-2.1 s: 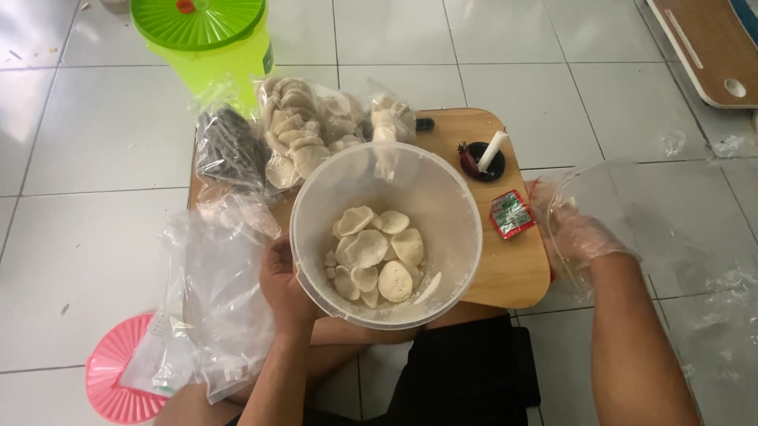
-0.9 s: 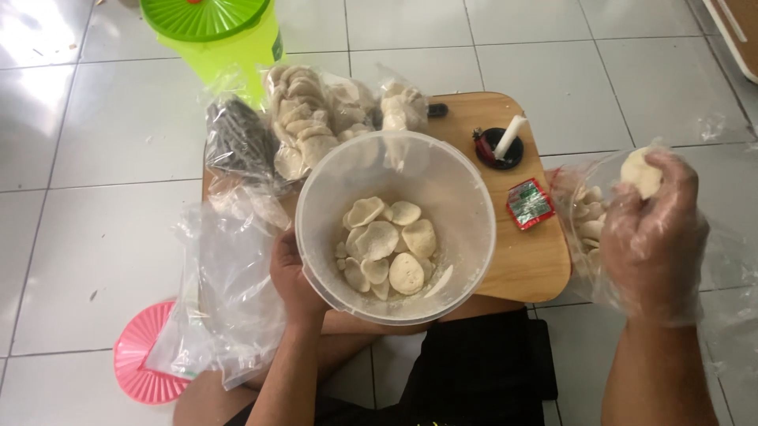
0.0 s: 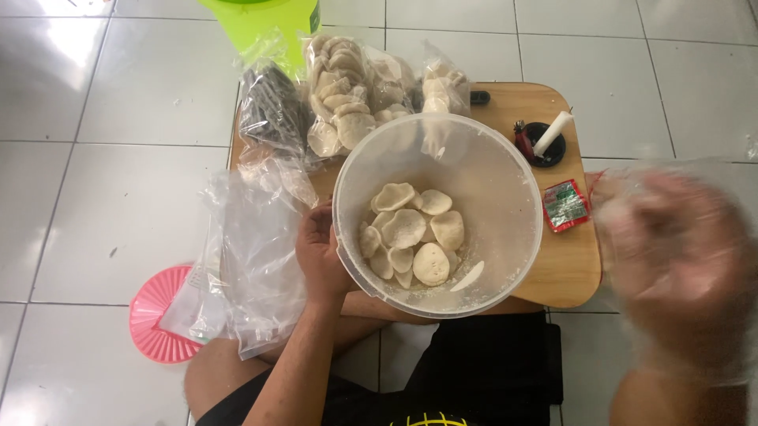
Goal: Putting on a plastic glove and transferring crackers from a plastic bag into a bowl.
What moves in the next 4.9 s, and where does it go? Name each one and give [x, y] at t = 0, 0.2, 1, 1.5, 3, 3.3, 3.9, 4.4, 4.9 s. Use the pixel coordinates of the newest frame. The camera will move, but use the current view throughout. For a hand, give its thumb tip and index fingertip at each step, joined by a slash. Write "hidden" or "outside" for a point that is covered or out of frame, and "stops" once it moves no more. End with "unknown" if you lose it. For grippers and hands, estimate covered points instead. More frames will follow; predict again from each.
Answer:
curled white crackers: hidden hidden hidden hidden hidden hidden hidden [643, 210] [660, 185]
left hand: [343, 217]/[339, 213] [341, 221]/[338, 214] [342, 218]/[339, 213] [341, 219]/[340, 213] [340, 221]/[338, 213] [345, 218]/[342, 214] [341, 227]/[336, 215] [357, 228]/[340, 211] [360, 225]/[340, 212]
right hand: [618, 204]/[637, 181] [660, 225]/[658, 216] [599, 230]/[598, 220] [619, 222]/[622, 236] [664, 223]/[654, 216] [579, 228]/[576, 195] [589, 207]/[582, 211] [633, 219]/[640, 218] [646, 205]/[659, 191]

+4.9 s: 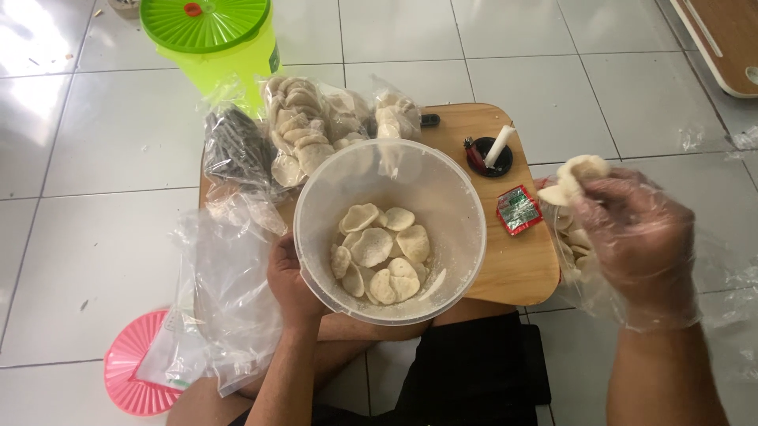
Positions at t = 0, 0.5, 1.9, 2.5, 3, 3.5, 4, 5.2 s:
clear plastic bowl: [390, 232] [387, 231] [349, 220] [350, 212] [380, 217] stops
curled white crackers: [577, 179] [428, 203] hidden hidden hidden [392, 224] stops
left hand: [326, 246]/[307, 235] [320, 244]/[307, 236] [275, 248]/[274, 236] [255, 247]/[262, 232] [288, 231]/[276, 213] [273, 237]/[271, 223] [292, 244]/[304, 230] [233, 258]/[236, 233]
right hand: [569, 198]/[577, 185] [426, 228]/[422, 208] [408, 246]/[400, 207] [401, 250]/[385, 210] [401, 243]/[389, 203] [403, 243]/[392, 209] [402, 236]/[399, 199] [558, 246]/[564, 218]

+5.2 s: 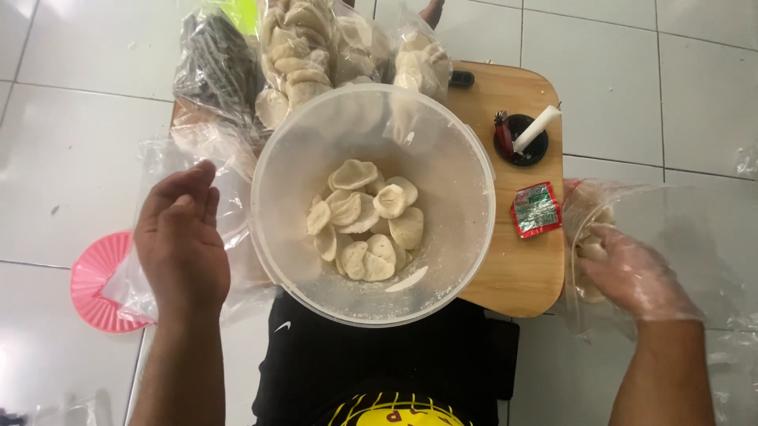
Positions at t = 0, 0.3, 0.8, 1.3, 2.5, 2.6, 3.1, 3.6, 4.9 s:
left hand: [190, 206]/[198, 177] [229, 191]/[238, 176] [251, 198]/[249, 188] [249, 200]/[246, 192] [248, 196]/[248, 192] [248, 197]/[248, 193] [253, 201]/[248, 194] [248, 200]/[249, 193] [235, 204]/[238, 196]
right hand: [571, 261]/[587, 229] [551, 249]/[553, 202] [566, 265]/[596, 243] [592, 257]/[598, 257] [624, 241]/[621, 229] [589, 248]/[582, 243] [568, 249]/[566, 243] [591, 250]/[593, 247] [521, 242]/[559, 207]

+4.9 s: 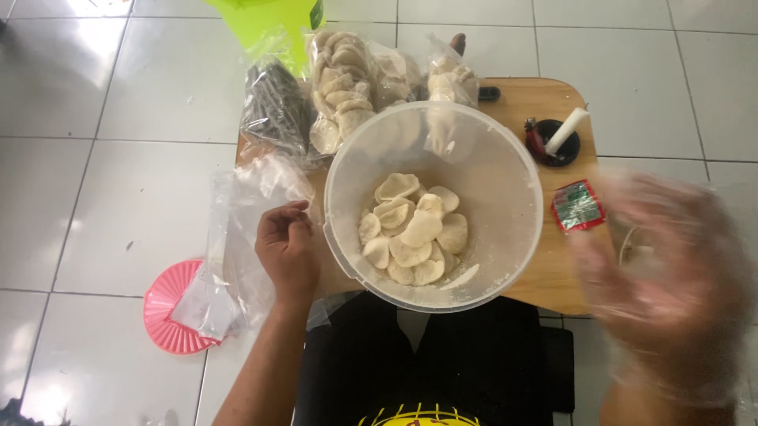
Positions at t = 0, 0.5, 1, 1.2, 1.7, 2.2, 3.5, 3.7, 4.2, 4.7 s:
empty clear plastic bags: [251, 237] [251, 237] [251, 237] [248, 240] [278, 246] [278, 242] [255, 244] stops
curved white cracker: hidden hidden hidden hidden hidden hidden [594, 230] [509, 210] [450, 251] [450, 251]
left hand: [296, 223]/[299, 216] [331, 227]/[338, 200] [306, 240]/[317, 203] [314, 239]/[305, 205] [251, 245]/[187, 238] [299, 241]/[210, 218] [333, 218]/[317, 194] [334, 217]/[319, 197] [336, 223]/[323, 200] [334, 224]/[325, 196]

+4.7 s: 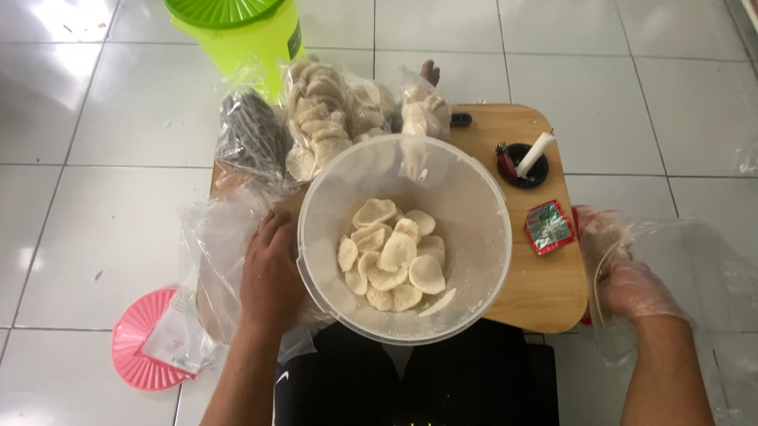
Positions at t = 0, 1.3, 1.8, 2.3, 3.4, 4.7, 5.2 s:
flat white cracker: hidden [641, 277] [553, 254] [463, 204] [409, 208] stops
left hand: [311, 249]/[301, 222] [311, 250]/[297, 227] [311, 249]/[299, 224] [313, 246]/[298, 225] [304, 354]/[318, 347] [398, 310]/[411, 306] [410, 337]/[421, 339]
right hand: [593, 293]/[598, 280] [651, 285]/[643, 267] [571, 261]/[579, 261] [481, 220]/[499, 212] [685, 277]/[681, 259] [582, 247]/[586, 234] [603, 234]/[614, 240]

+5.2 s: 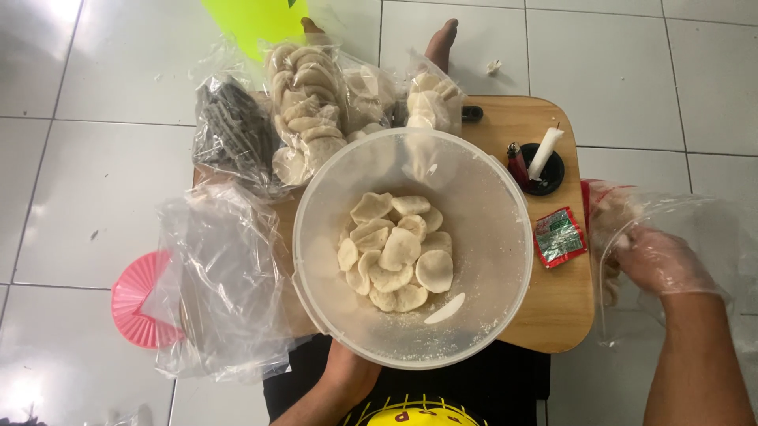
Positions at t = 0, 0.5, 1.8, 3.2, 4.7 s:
large oval white cracker: [621, 241] [632, 257] [385, 266] stops
left hand: [408, 356]/[420, 355] [289, 372]/[308, 377] [254, 234]/[235, 207] stops
right hand: [617, 242]/[627, 247] [639, 273]/[658, 265] [599, 261]/[605, 242] [610, 255]/[623, 233] [589, 278]/[598, 277]

